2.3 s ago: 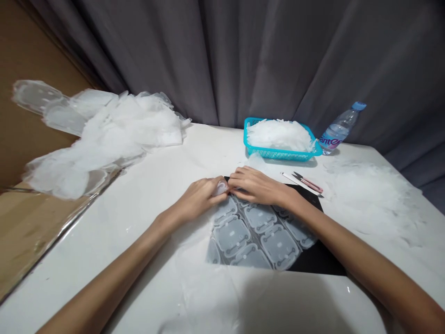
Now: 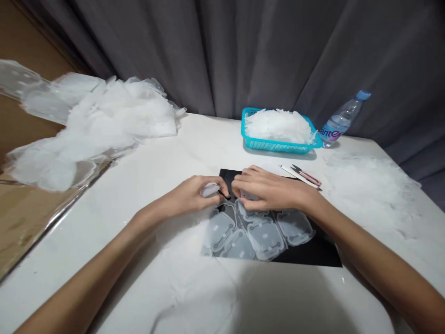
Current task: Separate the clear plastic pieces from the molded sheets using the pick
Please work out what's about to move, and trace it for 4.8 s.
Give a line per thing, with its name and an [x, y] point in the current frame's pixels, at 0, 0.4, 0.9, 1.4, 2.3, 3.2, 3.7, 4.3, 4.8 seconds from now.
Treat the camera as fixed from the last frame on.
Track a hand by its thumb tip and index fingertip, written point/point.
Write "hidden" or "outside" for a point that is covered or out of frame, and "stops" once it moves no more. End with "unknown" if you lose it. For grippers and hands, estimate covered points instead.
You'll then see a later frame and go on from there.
translucent molded plastic sheet: [277, 221] [277, 223] [278, 223] [278, 228] [283, 232] [286, 233] [290, 216] [290, 216] [296, 219]
translucent molded plastic sheet: [209, 239] [209, 240] [209, 241] [208, 243] [209, 245] [215, 250] [212, 256] stops
left hand: [224, 199]/[227, 198] [238, 213]/[233, 212] [238, 218]/[237, 212] [241, 218]/[240, 217] [243, 221]/[235, 225] [255, 239]/[251, 228] [250, 234]/[245, 233] [250, 241]/[244, 244] [267, 258]/[261, 250]
right hand: [244, 198]/[243, 200] [239, 208]/[242, 210] [245, 208]/[243, 215] [245, 227]/[246, 220] [247, 227]/[246, 227] [258, 222]/[259, 226] [259, 235]/[256, 241] [268, 244]/[277, 247] [268, 246]/[268, 243]

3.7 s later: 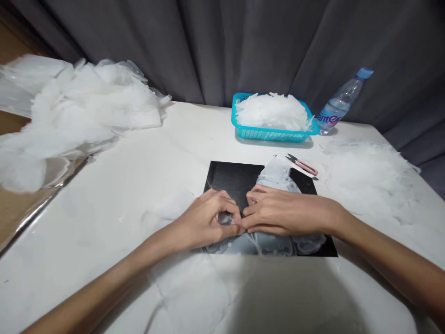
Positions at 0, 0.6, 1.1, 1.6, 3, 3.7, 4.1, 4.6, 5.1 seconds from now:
translucent molded plastic sheet: [284, 209] [281, 210] [291, 212] [293, 202] [297, 215] [274, 224] [268, 232] [280, 214] [286, 192]
translucent molded plastic sheet: [202, 255] [199, 258] [202, 258] [202, 257] [195, 244] [179, 232] [184, 232] [189, 233] [198, 234]
left hand: [241, 229]/[237, 229] [242, 238]/[235, 241] [259, 255]/[253, 247] [252, 231]/[244, 238] [198, 231]/[206, 196] [166, 172]/[164, 172] [156, 153]/[159, 153] [221, 198]/[219, 188] [245, 220]/[235, 205]
right hand: [251, 231]/[248, 237] [260, 241]/[270, 243] [260, 243]/[260, 239] [264, 236]/[269, 245] [252, 236]/[252, 229] [281, 187]/[281, 189] [260, 193]/[259, 195] [274, 189]/[264, 171] [274, 139]/[273, 141]

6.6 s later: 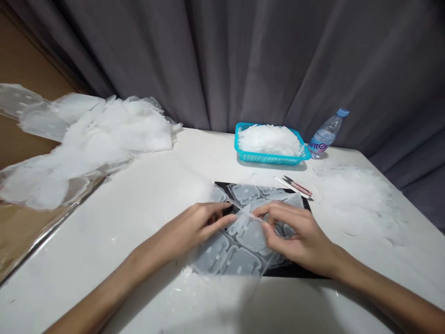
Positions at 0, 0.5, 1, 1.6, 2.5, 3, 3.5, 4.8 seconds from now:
translucent molded plastic sheet: [226, 246] [229, 245] [236, 238] [240, 242] [240, 245] [242, 243] [242, 240] [238, 247]
left hand: [235, 217]/[234, 216] [235, 214]/[238, 210] [235, 215]/[247, 213] [251, 218]/[246, 236] [253, 220]/[246, 234] [255, 235]/[248, 228] [249, 231]/[239, 200] [240, 235]/[246, 235]
right hand: [265, 226]/[272, 240] [251, 231]/[251, 219] [256, 213]/[261, 211] [253, 221]/[256, 215] [258, 224]/[251, 220] [259, 236]/[264, 222] [253, 220]/[256, 213] [248, 235]/[254, 240]

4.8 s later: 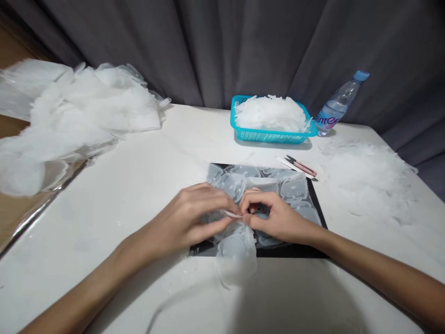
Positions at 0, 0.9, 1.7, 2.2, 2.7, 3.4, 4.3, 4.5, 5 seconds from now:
translucent molded plastic sheet: [233, 232] [231, 227] [235, 232] [236, 229] [231, 221] [236, 228] [232, 222] [229, 223] [178, 222]
small clear plastic piece: hidden [221, 208] [222, 212] [222, 217] [226, 214] [232, 210] hidden hidden hidden
left hand: [234, 221]/[241, 220] [225, 199]/[226, 196] [236, 218]/[235, 215] [230, 220]/[242, 215] unknown
right hand: [244, 220]/[250, 225] [239, 218]/[241, 219] [245, 217]/[250, 222] [245, 219]/[250, 224] [248, 209]/[252, 214] [247, 205]/[243, 198] [374, 154]/[386, 150] [358, 153]/[363, 148] [271, 233]/[268, 223]

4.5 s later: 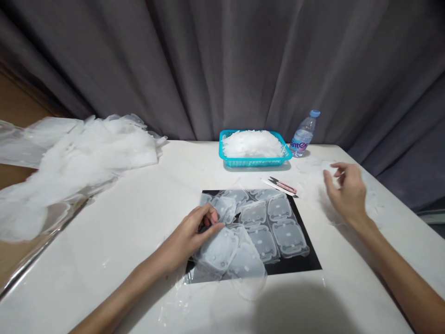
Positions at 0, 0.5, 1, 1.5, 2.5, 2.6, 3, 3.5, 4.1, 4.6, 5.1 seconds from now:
translucent molded plastic sheet: [270, 225] [266, 221] [262, 222] [263, 233] [263, 233] [263, 233] [264, 222] [257, 223] [234, 208] [239, 240] [235, 241]
translucent molded plastic sheet: [224, 246] [178, 250] [167, 246] [136, 226] [112, 214] [120, 213] [124, 209] stops
left hand: [224, 222]/[217, 226] [177, 207]/[177, 211] [152, 201]/[151, 214] [107, 193]/[103, 202] [62, 194]/[51, 205] [71, 190]/[65, 191] [244, 196]/[241, 193] [227, 194]/[236, 201] [217, 184]/[209, 190] [237, 192]/[226, 187] [248, 220]/[243, 190]
right hand: [327, 172]/[330, 168] [262, 251]/[259, 242] [267, 235]/[260, 234] [178, 203]/[182, 199] [227, 176]/[231, 178] [249, 186]/[252, 189] [267, 262]/[271, 252] [282, 219]/[283, 226] [287, 197]/[294, 201] [258, 266]/[257, 259] [277, 192]/[272, 191]

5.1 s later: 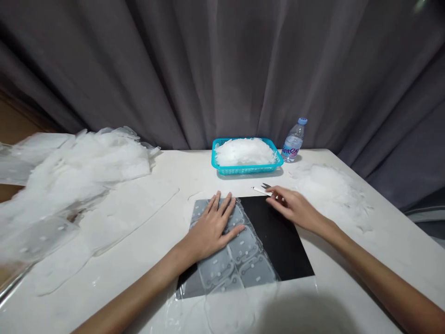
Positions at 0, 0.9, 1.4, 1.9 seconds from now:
translucent molded plastic sheet: [115, 225] [121, 227] [170, 238] [245, 256]
thin white pick: [264, 193] [270, 192] [267, 201] [287, 202]
left hand: [242, 230]/[237, 199] [176, 200]/[158, 196] unknown
right hand: [268, 200]/[265, 199] [276, 196]/[277, 196] [274, 201]/[274, 203] [287, 188]/[276, 201]

